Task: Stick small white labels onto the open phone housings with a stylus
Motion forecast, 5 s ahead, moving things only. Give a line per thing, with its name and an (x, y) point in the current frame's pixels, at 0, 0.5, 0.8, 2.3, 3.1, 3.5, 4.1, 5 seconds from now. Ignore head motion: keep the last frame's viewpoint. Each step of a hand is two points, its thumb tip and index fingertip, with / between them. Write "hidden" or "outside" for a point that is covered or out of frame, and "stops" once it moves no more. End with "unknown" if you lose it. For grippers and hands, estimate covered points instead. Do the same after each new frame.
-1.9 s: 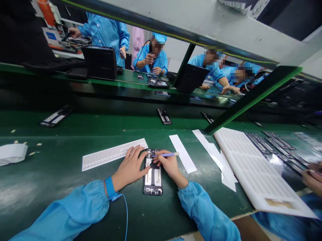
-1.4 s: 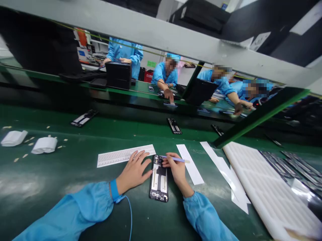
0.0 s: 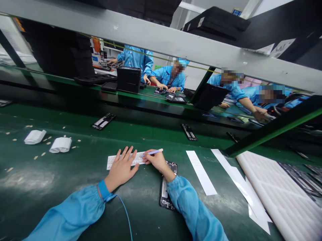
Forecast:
purple stylus: (154, 152) (154, 151) (154, 153) (195, 214) (196, 214) (195, 214) (194, 215) (212, 213)
open black phone housing: (167, 186) (167, 186) (167, 186) (167, 186) (167, 186) (167, 186) (167, 186) (174, 184)
left hand: (137, 164)/(137, 151) (137, 164)/(137, 151) (137, 164)/(137, 151) (163, 216)/(169, 205) (163, 217)/(170, 204) (163, 217)/(171, 204) (163, 219)/(168, 203) (172, 215)/(177, 200)
right hand: (143, 154)/(144, 154) (143, 154)/(144, 154) (143, 154)/(143, 155) (182, 206)/(178, 203) (182, 206)/(178, 204) (182, 204)/(178, 200) (180, 208)/(176, 206) (198, 201)/(192, 198)

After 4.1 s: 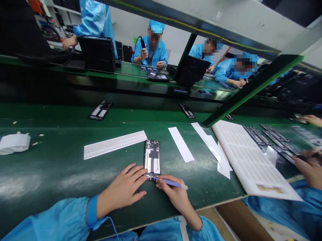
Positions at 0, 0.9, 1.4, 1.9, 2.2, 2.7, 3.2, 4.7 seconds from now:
purple stylus: (172, 183) (185, 177) (198, 163) (214, 146) (205, 134) (196, 138) (192, 140) (192, 139)
open black phone housing: (152, 160) (151, 160) (156, 142) (150, 107) (175, 108) stops
open black phone housing: (101, 110) (101, 110) (101, 110) (101, 110) (113, 107) (138, 125) (160, 153) (161, 153)
left hand: (146, 192)/(150, 178) (153, 187)/(158, 173) (163, 160)/(167, 159) (159, 114)/(159, 114) (127, 111)/(119, 104) (145, 132)/(146, 128) (171, 149)/(168, 141) (175, 147)/(177, 140)
right hand: (159, 180)/(157, 179) (174, 171)/(170, 169) unknown

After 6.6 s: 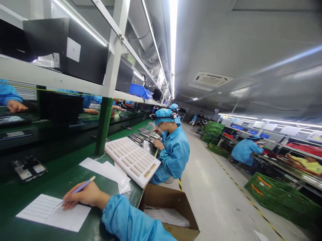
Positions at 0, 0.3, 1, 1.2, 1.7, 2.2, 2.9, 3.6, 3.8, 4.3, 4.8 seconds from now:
purple stylus: (78, 190) (65, 224) outside outside outside outside outside hidden hidden hidden outside
right hand: (68, 187)/(67, 185) outside outside outside outside outside outside unknown

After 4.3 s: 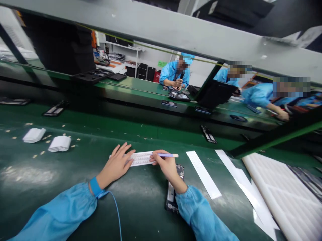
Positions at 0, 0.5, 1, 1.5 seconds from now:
purple stylus: (165, 155) (206, 222) (204, 219) (204, 218)
left hand: (132, 160)/(136, 152) (172, 210)/(178, 203) (171, 211)/(174, 207) (171, 212)/(175, 207)
right hand: (153, 153)/(153, 154) (190, 209)/(187, 209) (188, 207)/(184, 208) (188, 207)/(184, 208)

